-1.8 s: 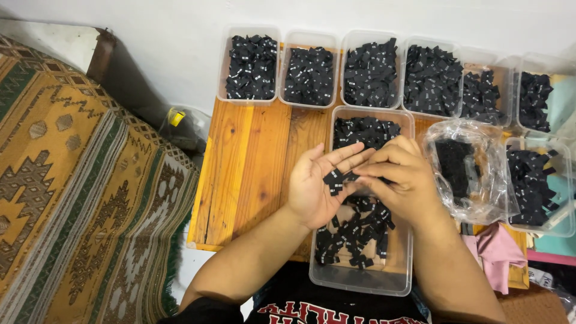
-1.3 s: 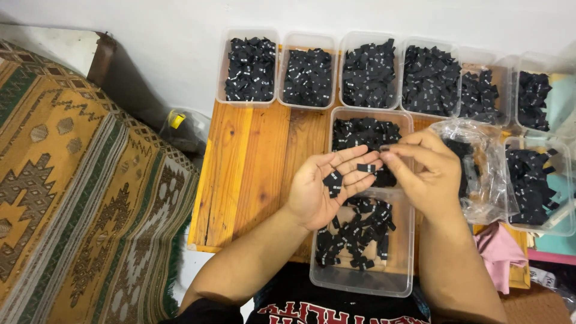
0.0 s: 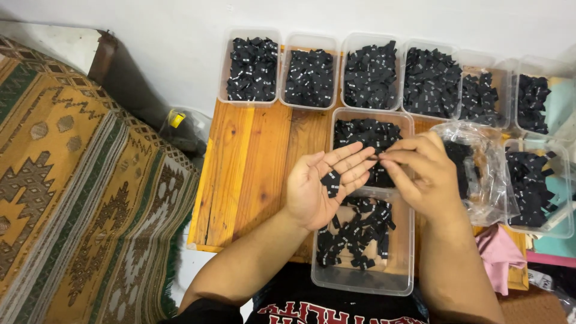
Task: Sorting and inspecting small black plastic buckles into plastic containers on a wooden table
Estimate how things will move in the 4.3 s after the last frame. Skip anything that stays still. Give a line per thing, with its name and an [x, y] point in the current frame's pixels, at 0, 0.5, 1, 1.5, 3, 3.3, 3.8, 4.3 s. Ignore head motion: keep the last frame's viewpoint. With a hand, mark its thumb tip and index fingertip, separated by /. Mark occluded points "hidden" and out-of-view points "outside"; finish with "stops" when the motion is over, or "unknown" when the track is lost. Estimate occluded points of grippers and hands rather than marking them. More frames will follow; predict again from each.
left hand: [319, 153]/[361, 143] [316, 152]/[360, 141] [313, 148]/[362, 138] [306, 149]/[351, 133] [316, 154]/[345, 136] [301, 143]/[321, 132] [325, 151]/[342, 144] [323, 151]/[338, 144]
right hand: [384, 161]/[380, 158] [346, 185]/[340, 184] [359, 177]/[356, 173] [384, 153]/[383, 141] [388, 151]/[390, 145] [362, 189]/[358, 183] [346, 214]/[342, 216] [337, 217]/[338, 213]

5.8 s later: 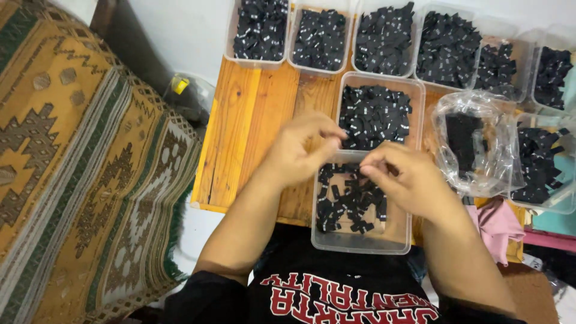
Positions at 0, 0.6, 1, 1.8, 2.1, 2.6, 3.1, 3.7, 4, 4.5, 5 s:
small black tag: hidden hidden hidden [370, 160] [372, 157] [374, 156] [386, 150] [376, 151] [374, 148] hidden hidden
left hand: [340, 140]/[345, 137] [371, 132]/[364, 132] [364, 131]/[362, 137] [370, 170]/[362, 163] [370, 165]/[359, 163] [370, 159]/[361, 159] [370, 150]/[362, 148] [371, 143]/[366, 138] [371, 151]/[367, 142] [368, 139]/[370, 130] [372, 157]/[366, 156]
right hand: [365, 174]/[362, 169] [364, 181]/[362, 170] [372, 186]/[364, 184] [373, 159]/[371, 158] [378, 156]/[375, 154] [382, 155]/[381, 153] [388, 150]/[386, 151] [381, 156]/[381, 155] [382, 155]/[382, 152] stops

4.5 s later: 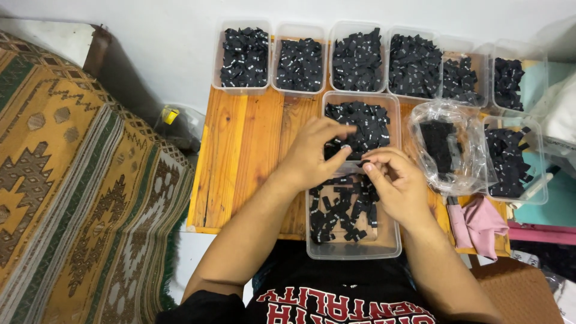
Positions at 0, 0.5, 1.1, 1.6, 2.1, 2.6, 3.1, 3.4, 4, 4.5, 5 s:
left hand: [351, 151]/[352, 142] [356, 167]/[351, 167] [357, 165]/[354, 160] [342, 141]/[348, 138] [348, 164]/[347, 163] [356, 172]/[354, 166] [354, 162]/[348, 165] [354, 173]/[339, 171] [355, 162]/[349, 162] [347, 148]/[345, 145] [359, 168]/[356, 155]
right hand: [365, 163]/[365, 162] [367, 162]/[369, 163] [360, 165]/[358, 163] [346, 209]/[345, 190] [348, 181]/[346, 177] [363, 169]/[361, 161] [361, 170]/[361, 159] [364, 170]/[365, 158] [363, 169]/[364, 156] [366, 167]/[366, 154] [366, 166]/[366, 151]

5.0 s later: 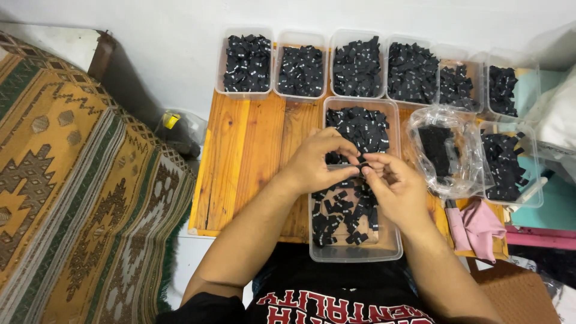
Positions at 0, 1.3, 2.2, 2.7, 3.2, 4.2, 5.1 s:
left hand: [360, 170]/[357, 158] [350, 166]/[357, 147] [346, 150]/[350, 134] [360, 170]/[363, 154] [354, 156]/[358, 138] [350, 149]/[355, 133] [351, 158]/[351, 158]
right hand: [366, 169]/[367, 154] [360, 176]/[361, 162] [367, 169]/[367, 158] [368, 169]/[366, 152] [370, 168]/[368, 150] [350, 183]/[350, 179] [348, 194]/[347, 187]

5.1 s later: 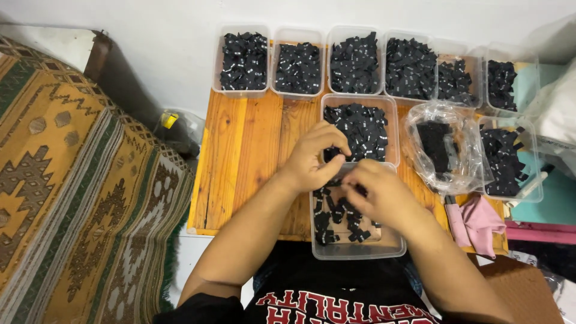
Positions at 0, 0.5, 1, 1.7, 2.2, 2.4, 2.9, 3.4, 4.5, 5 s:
left hand: [348, 155]/[349, 156] [355, 166]/[348, 166] [348, 146]/[347, 146] [341, 147]/[348, 140] [351, 164]/[346, 168] [349, 155]/[345, 159] [350, 169]/[351, 165] stops
right hand: [346, 191]/[345, 185] [356, 175]/[358, 167] [346, 182]/[347, 178] [344, 188]/[346, 184] [353, 172]/[353, 171] [350, 176]/[353, 173] [356, 170]/[356, 170] [358, 172]/[360, 163] [353, 176]/[355, 173] [357, 176]/[357, 172]

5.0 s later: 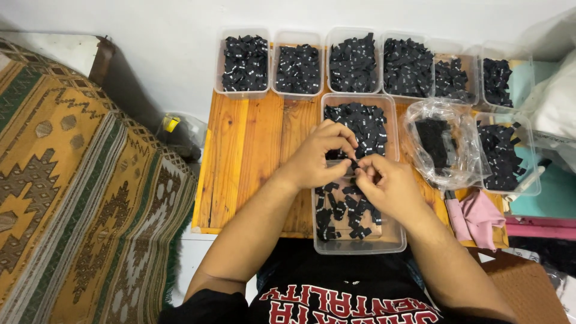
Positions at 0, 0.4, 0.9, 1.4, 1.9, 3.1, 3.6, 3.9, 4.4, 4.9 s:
left hand: [353, 163]/[352, 160] [351, 160]/[348, 160] [346, 147]/[352, 139] [354, 162]/[349, 161] [356, 164]/[350, 163] [350, 149]/[348, 148] [355, 160]/[351, 159] [346, 142]/[347, 138] [357, 168]/[351, 165] [349, 141]/[344, 145]
right hand: [358, 173]/[358, 169] [356, 175]/[356, 172] [352, 182]/[353, 178] [358, 172]/[358, 169] [357, 172]/[359, 170] [355, 167]/[354, 166] [357, 166]/[355, 163] [352, 172]/[352, 170] [360, 161]/[356, 159] [344, 185]/[352, 181]

